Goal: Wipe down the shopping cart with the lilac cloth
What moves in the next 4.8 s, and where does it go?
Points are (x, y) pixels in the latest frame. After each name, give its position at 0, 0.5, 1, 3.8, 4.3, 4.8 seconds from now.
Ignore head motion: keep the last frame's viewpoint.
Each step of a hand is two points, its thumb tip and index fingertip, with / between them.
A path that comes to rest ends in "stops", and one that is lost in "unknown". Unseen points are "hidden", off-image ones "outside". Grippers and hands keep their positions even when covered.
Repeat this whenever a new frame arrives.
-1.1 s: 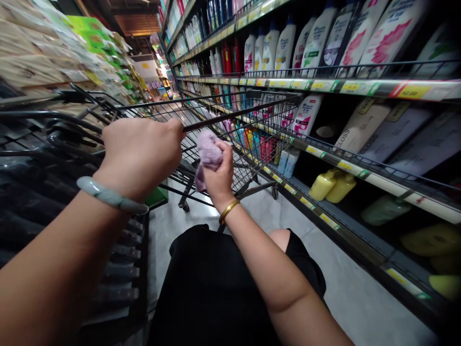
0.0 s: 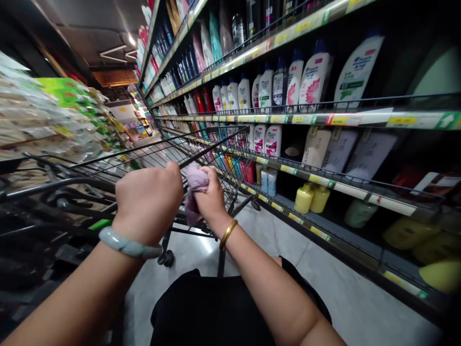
lilac cloth: (194, 186) (196, 185) (193, 196) (206, 185) (203, 171) (219, 154)
black wire shopping cart: (176, 178) (170, 176) (180, 176) hidden (133, 201) (128, 211)
left hand: (169, 175)/(169, 183) (176, 180)/(178, 156) (169, 218)/(188, 190) unknown
right hand: (199, 191)/(199, 173) (197, 194)/(201, 177) (195, 200)/(201, 185) (200, 194)/(202, 178) (196, 182)/(202, 160) (213, 173)/(217, 149)

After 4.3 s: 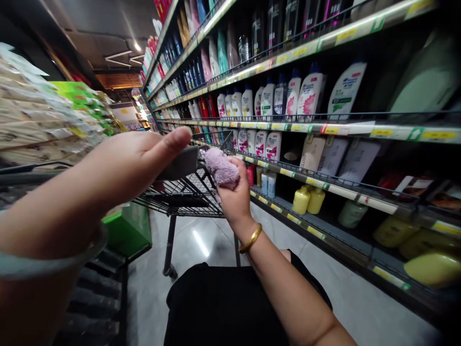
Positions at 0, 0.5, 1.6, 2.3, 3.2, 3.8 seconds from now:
lilac cloth: (221, 168) (233, 155) (243, 186) (228, 142) (218, 137) (277, 132)
black wire shopping cart: (176, 187) (174, 194) (167, 188) (164, 184) (138, 212) (139, 219)
left hand: (193, 125)/(173, 167) (226, 118)/(195, 159) (201, 152)/(171, 164) (193, 146)/(190, 155) (167, 145)/(171, 169) (201, 152)/(196, 172)
right hand: (215, 177)/(221, 159) (227, 170)/(232, 151) (243, 182)/(253, 171) (229, 156)/(220, 127) (210, 148)/(204, 115) (270, 144)/(263, 113)

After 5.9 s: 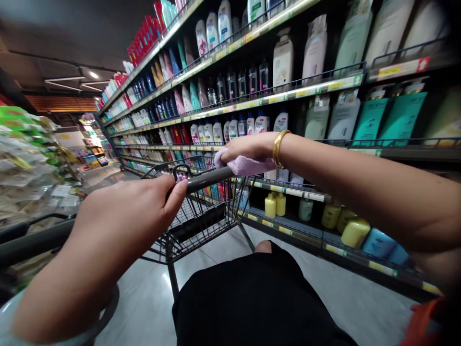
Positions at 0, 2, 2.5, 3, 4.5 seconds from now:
lilac cloth: (243, 164) (208, 148) (193, 150) (201, 147) (219, 153)
black wire shopping cart: (191, 216) hidden hidden (174, 206) (183, 189)
right hand: (219, 164)/(225, 167) (206, 155)/(205, 145) (189, 158)/(191, 151) (199, 156)/(199, 145) (217, 158)/(222, 144)

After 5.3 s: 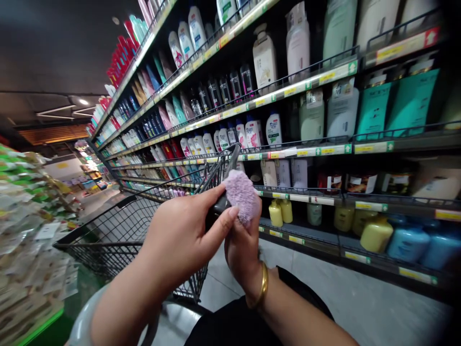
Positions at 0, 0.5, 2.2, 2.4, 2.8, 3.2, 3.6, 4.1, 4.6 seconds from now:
lilac cloth: (241, 196) (241, 174) (239, 197) (220, 204) (227, 221) (239, 216) (237, 224) (242, 230) (247, 236)
black wire shopping cart: (155, 235) (152, 236) hidden (123, 252) (137, 262) (146, 260) (150, 259) (150, 260) (151, 266)
left hand: (236, 208)/(226, 186) (213, 214)/(210, 221) unknown
right hand: (232, 203)/(242, 181) (243, 184)/(236, 168) (178, 244)/(185, 239) (200, 236)/(192, 232) (225, 241)/(217, 244) (240, 233)/(230, 233) (243, 233)/(233, 233) (249, 237)/(237, 239) (254, 242)/(244, 240)

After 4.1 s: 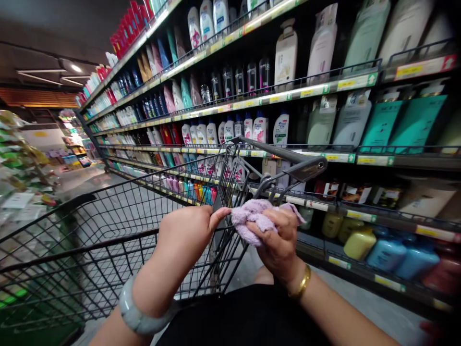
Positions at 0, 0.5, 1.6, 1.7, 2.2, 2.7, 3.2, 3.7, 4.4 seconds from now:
lilac cloth: (253, 218) (258, 225) (249, 218) (248, 217) (239, 199) (240, 183) (228, 193) (203, 205) (224, 191)
black wire shopping cart: (151, 238) (153, 245) (148, 247) (148, 249) (135, 245) (145, 234) (146, 227) (140, 234) (148, 222)
left hand: (228, 210)/(206, 227) (234, 212)/(210, 231) (185, 222)/(169, 238) (185, 224)/(168, 237) (198, 206)/(179, 223) (196, 201)/(178, 219) (198, 198)/(181, 214) (176, 208)/(164, 223) (177, 205)/(167, 220)
right hand: (258, 227)/(249, 226) (264, 232)/(255, 229) (251, 221)/(245, 219) (250, 220)/(244, 218) (239, 204)/(233, 196) (239, 195)/(236, 184) (225, 202)/(222, 188) (208, 214)/(199, 200) (224, 204)/(220, 187)

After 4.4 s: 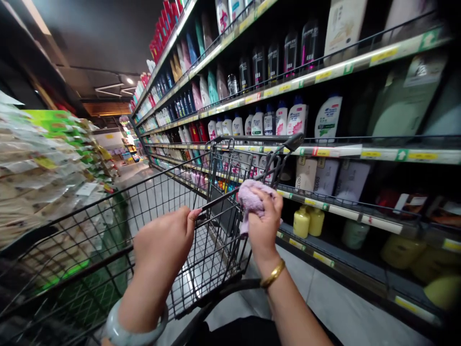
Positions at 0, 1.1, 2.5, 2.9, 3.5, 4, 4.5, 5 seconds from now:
lilac cloth: (251, 198) (246, 212) (229, 229) (221, 236) (205, 230) (197, 240) (187, 241) (189, 233)
black wire shopping cart: (162, 231) (187, 224) (170, 236) (149, 258) (134, 269) (122, 285) (111, 288) (108, 281)
left hand: (194, 212)/(184, 227) (214, 201)/(199, 212) (221, 186)/(212, 193) (196, 210)/(185, 226) (194, 210)/(185, 220) (167, 233)/(156, 247) (171, 232)/(165, 244) (177, 218)/(173, 230)
right hand: (251, 214)/(246, 193) (251, 215)/(253, 199) (227, 228)/(231, 219) (225, 238)/(228, 223) (210, 238)/(209, 223) (205, 247)/(199, 230) (197, 249)/(190, 232) (195, 237)/(193, 219)

